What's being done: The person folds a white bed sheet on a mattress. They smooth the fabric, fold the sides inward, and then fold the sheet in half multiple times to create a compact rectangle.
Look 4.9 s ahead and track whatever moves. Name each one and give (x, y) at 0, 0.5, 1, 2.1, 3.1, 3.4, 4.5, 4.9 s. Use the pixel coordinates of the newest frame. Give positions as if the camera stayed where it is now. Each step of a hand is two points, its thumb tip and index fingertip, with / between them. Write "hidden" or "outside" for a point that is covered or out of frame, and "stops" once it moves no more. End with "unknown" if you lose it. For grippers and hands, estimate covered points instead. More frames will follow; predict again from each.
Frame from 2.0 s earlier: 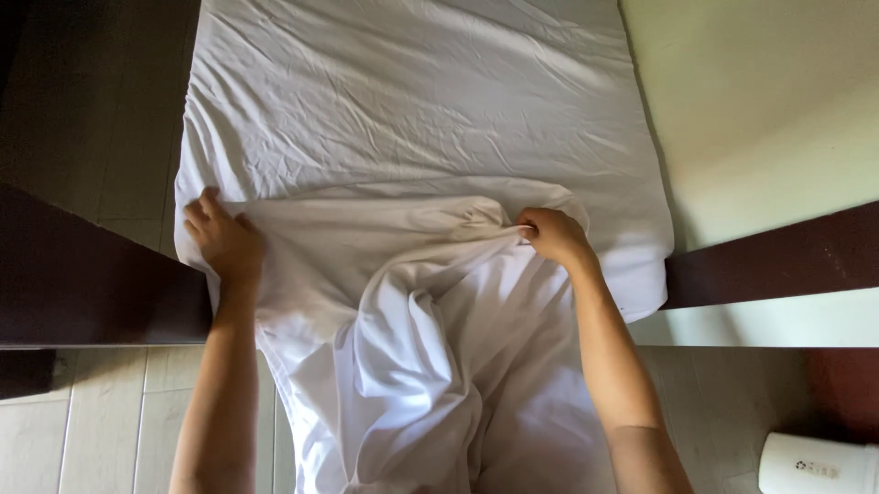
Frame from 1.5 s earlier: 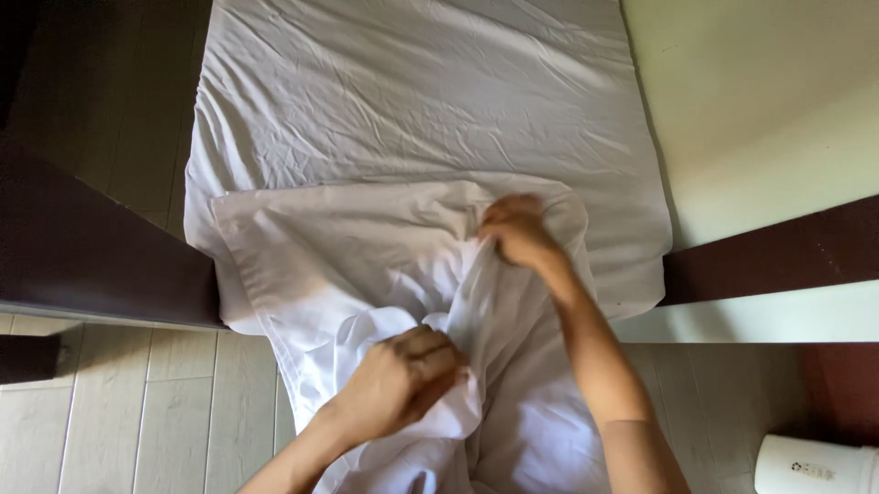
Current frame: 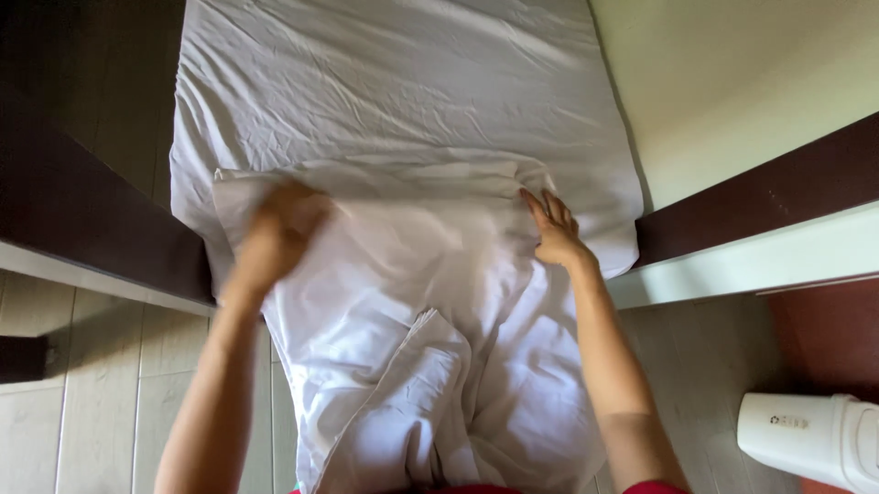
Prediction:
white flat bed sheet: (426, 318) (433, 304) (432, 303) (418, 296) (421, 300) (421, 303) (425, 347) (458, 434)
left hand: (325, 214)/(333, 207) (427, 362)/(430, 351) (449, 398)/(456, 374) (507, 473)/(487, 471) (218, 156)/(224, 161) (267, 190)/(243, 165) (410, 323)/(403, 305) (339, 393)/(329, 376)
right hand: (535, 247)/(523, 192) (584, 167)/(570, 147) (529, 193)/(524, 170) (555, 136)/(563, 124) (560, 134)/(562, 136) (500, 145)/(514, 108) (421, 349)/(423, 311) (456, 477)/(478, 411)

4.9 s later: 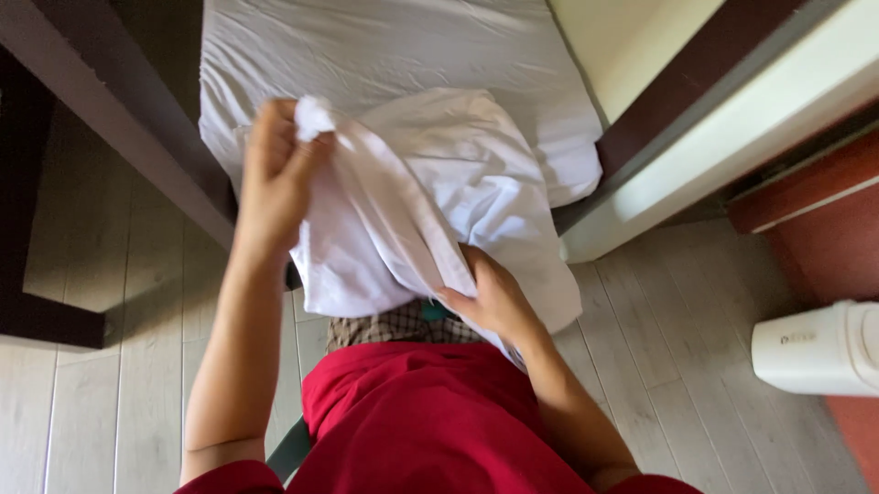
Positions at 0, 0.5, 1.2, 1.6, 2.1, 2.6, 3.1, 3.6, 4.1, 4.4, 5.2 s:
white flat bed sheet: (426, 220) (402, 204) (430, 250) (421, 250) (422, 131) (404, 52) (408, 148) (398, 177) (413, 17) outside outside
left hand: (327, 135)/(319, 118) (211, 79)/(183, 64) (271, 262)/(270, 245) (344, 372)/(320, 324) (287, 94)/(261, 79) (228, 128)/(162, 49) (259, 235)/(264, 234) (304, 290)/(299, 312) (148, 10)/(149, 19) outside outside
right hand: (441, 292)/(453, 243) (538, 318)/(546, 314) (601, 270)/(609, 240) (546, 354)/(547, 335) (581, 100)/(587, 116) (606, 133)/(642, 75) (578, 231)/(578, 211) (526, 258)/(532, 268) (664, 2)/(668, 9) outside outside

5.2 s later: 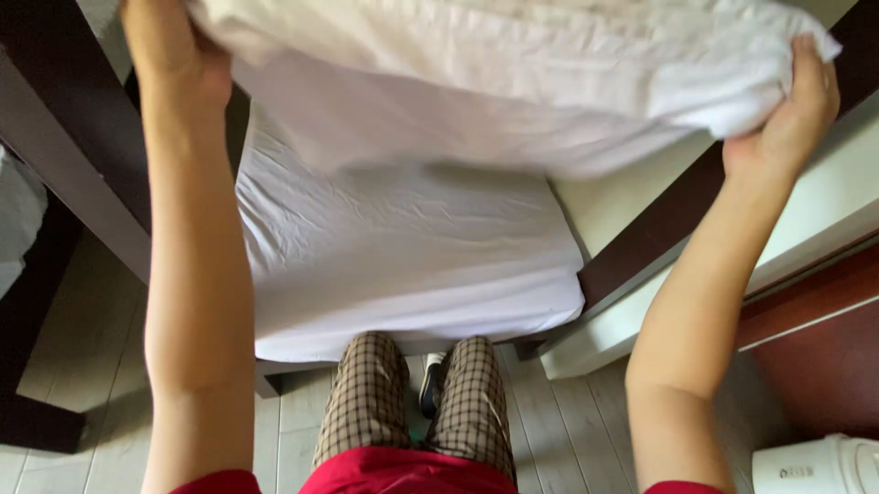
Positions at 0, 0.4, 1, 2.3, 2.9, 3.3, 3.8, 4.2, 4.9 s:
white flat bed sheet: (488, 75) (419, 258) (411, 283) (428, 185) (415, 254) (410, 278) (423, 292) (409, 326) (413, 302)
left hand: outside (272, 322)/(269, 337) (313, 331)/(302, 350) (284, 69)/(263, 69) (307, 281)/(294, 297) (308, 341)/(294, 354) (278, 318)/(279, 332) (269, 357)/(264, 361) (303, 226)/(301, 217)
right hand: (795, 51)/(791, 39) (561, 321)/(567, 325) (504, 328)/(518, 341) (594, 109)/(593, 108) (546, 278)/(557, 289) (523, 342)/(533, 355) (605, 335)/(614, 324) (601, 360)/(596, 348) (505, 227)/(504, 227)

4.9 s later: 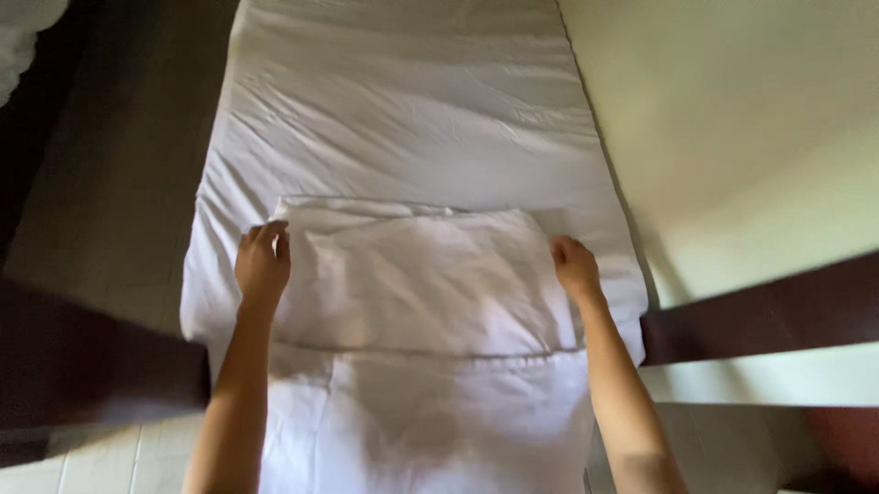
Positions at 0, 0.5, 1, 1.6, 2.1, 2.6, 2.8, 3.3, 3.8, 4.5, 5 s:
white flat bed sheet: (426, 346) (420, 316) (420, 328) (421, 328) (422, 326) (417, 330) (421, 330) (418, 321) (417, 333) stops
left hand: (286, 239)/(284, 227) (281, 204)/(274, 202) (273, 261)/(278, 254) (284, 272)/(296, 264) (269, 289)/(283, 277) (281, 214)/(286, 206) (294, 216)/(299, 196) (266, 203)/(272, 196) (272, 219)/(275, 210) (279, 217)/(276, 213) (280, 217)/(277, 212)
right hand: (552, 247)/(550, 245) (516, 224)/(521, 212) (558, 243)/(545, 236) (556, 232)/(543, 212) (542, 232)/(546, 226) (541, 228)/(548, 223) (534, 229)/(545, 225) (571, 227)/(578, 219) (550, 223)/(558, 212) (562, 178)/(562, 184) (565, 205)/(565, 202)

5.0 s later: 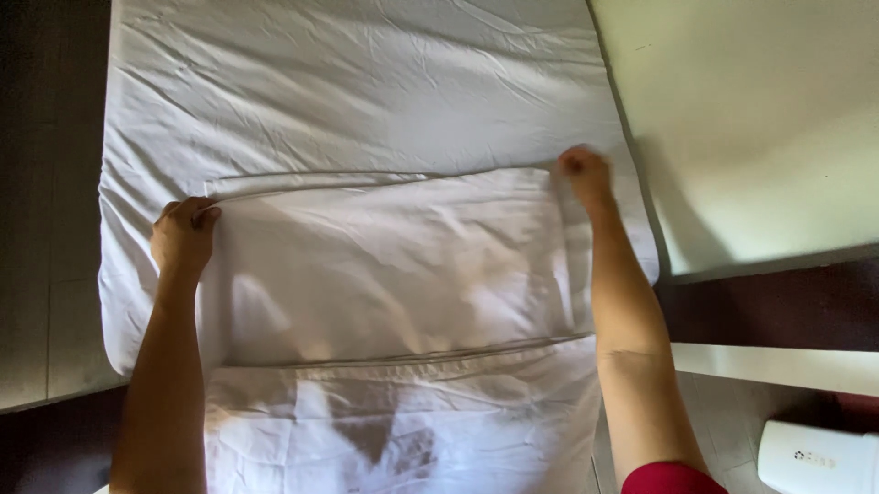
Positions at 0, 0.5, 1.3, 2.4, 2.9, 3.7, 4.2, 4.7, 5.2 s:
white flat bed sheet: (396, 333) (395, 334) (393, 332) (374, 313) (390, 320) stops
left hand: (213, 211)/(210, 203) (214, 213)/(210, 205) (202, 222)/(197, 187) (501, 312)/(503, 307) (409, 189)/(409, 187) (242, 215)/(231, 204) (210, 200)/(208, 200) (238, 228)/(238, 219) (192, 210)/(188, 204)
right hand: (563, 166)/(563, 162) (540, 174)/(543, 170) (567, 192)/(572, 190) (501, 190)/(513, 175) (539, 196)/(524, 192) (538, 209)/(541, 201) (514, 179)/(528, 175) (520, 208)/(514, 204) (545, 207)/(541, 198)

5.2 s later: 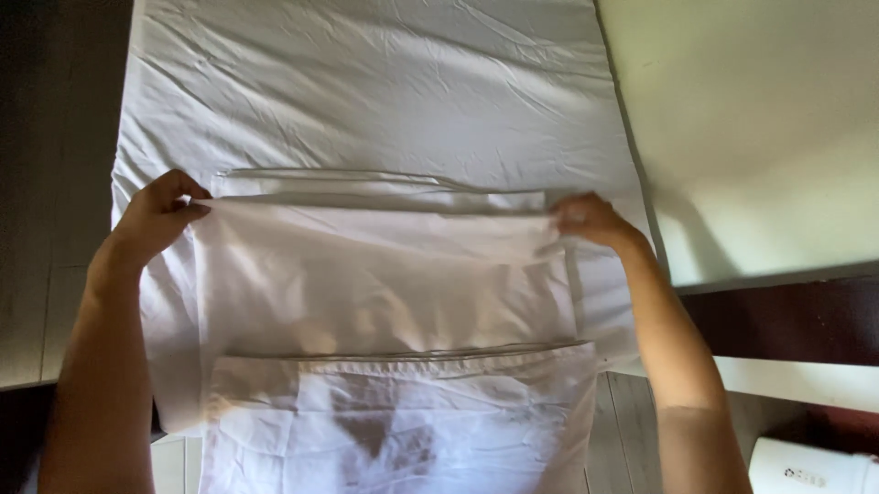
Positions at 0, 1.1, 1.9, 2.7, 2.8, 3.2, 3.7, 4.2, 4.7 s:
white flat bed sheet: (394, 333) (389, 329) (383, 335) (379, 320) (378, 320) (389, 322) (386, 322) (385, 321) (384, 312)
left hand: (204, 210)/(201, 204) (201, 203)/(207, 195) (450, 260)/(452, 242) (534, 336)/(533, 329) (475, 283)/(480, 277) (376, 204)/(382, 182) (369, 202)/(362, 186) (374, 183)/(370, 167) (526, 233)/(536, 210)
right hand: (554, 222)/(550, 212) (543, 207)/(544, 213) (545, 197)/(547, 197) (523, 189)/(524, 190) (525, 186)/(527, 182) (516, 266)/(523, 262) (525, 226)/(532, 214) (534, 271)/(514, 244) (538, 262)/(537, 262)

